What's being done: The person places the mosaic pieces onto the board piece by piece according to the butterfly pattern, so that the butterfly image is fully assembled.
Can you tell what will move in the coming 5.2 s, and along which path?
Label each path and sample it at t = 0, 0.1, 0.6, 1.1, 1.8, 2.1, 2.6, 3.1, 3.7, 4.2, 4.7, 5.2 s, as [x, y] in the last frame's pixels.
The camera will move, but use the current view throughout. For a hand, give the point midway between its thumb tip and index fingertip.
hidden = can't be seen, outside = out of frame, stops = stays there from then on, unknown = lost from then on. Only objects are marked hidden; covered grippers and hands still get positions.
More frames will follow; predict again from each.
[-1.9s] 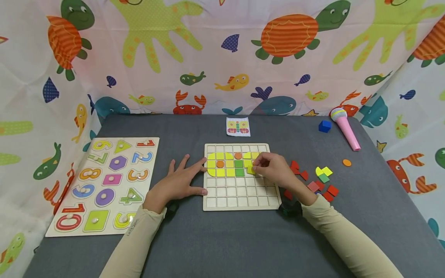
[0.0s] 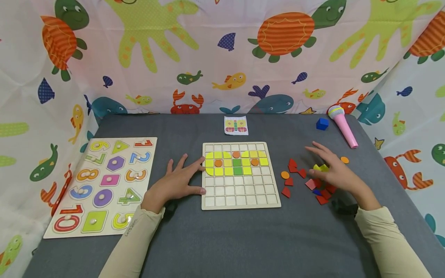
yellow square tile: [324, 168] [324, 168] [324, 168] [328, 165] [299, 159] [282, 159] [261, 164] [256, 170] stops
right hand: [307, 160] [311, 160] [320, 166] [325, 166] [301, 157] [285, 159] [266, 164] [259, 168] [262, 166] [283, 161] [304, 163] [314, 168]

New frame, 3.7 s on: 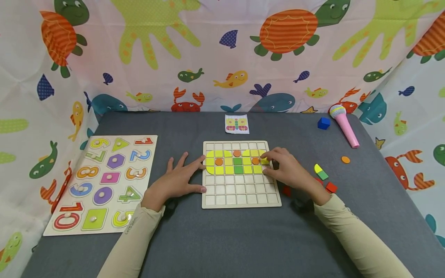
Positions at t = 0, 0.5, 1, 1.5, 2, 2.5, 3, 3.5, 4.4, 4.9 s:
yellow quarter-circle tile: [318, 168] [318, 168] [318, 168] [318, 168] [319, 168] [322, 167] [311, 162] [298, 161] [271, 165] [266, 168]
right hand: [263, 165] [284, 160] [305, 163] [315, 167] [317, 168] [320, 165] [311, 160] [298, 158] [274, 163] [270, 166]

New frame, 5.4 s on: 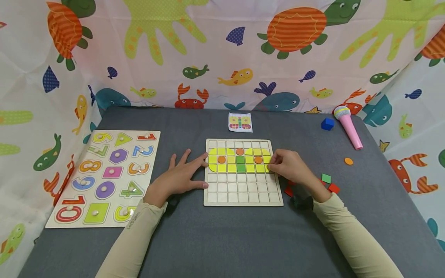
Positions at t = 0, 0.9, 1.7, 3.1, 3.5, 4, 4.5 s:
red quarter-circle tile: [292, 181] [292, 181] [294, 179] [252, 162] [234, 166] [216, 172] [212, 178]
right hand: [271, 166] [288, 170] [296, 180] [257, 162] [238, 165] [219, 171] [214, 176]

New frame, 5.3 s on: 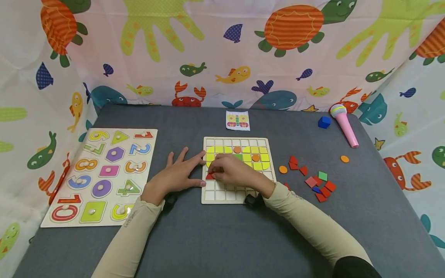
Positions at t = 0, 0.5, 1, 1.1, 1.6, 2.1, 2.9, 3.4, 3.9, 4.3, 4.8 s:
red square tile: [310, 181] [310, 181] [310, 181] [310, 181] [310, 181] [310, 181] [310, 181] [310, 181] [313, 176] [293, 165] [264, 164]
right hand: [212, 175] [215, 176] [234, 172] [238, 171] [264, 165] [285, 164] [303, 168] [309, 176] [314, 173] [297, 165] [267, 162]

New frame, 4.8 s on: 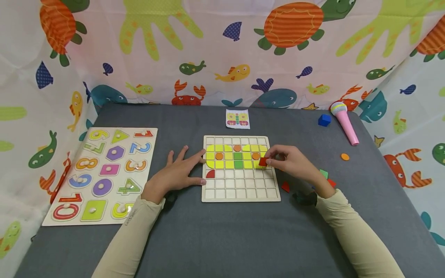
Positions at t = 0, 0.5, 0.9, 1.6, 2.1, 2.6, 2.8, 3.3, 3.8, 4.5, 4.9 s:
red square tile: [264, 162] [241, 160] [229, 164] [222, 173] stops
right hand: [267, 160] [246, 160] [235, 163] [224, 170] [222, 172] [225, 172] [232, 169] [256, 167] [284, 166] [314, 171] [315, 176]

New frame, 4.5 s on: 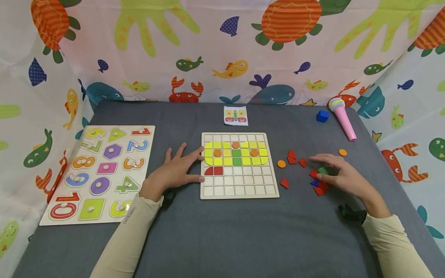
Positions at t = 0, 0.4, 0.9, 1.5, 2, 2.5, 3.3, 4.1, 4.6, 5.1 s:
red square tile: [314, 175] [314, 175] [315, 169] [291, 159] [267, 160] [248, 161] [230, 166] [227, 170] stops
right hand: [312, 167] [313, 171] [314, 169] [293, 158] [268, 158] [251, 161] [234, 166] [230, 169] [239, 167] [258, 165]

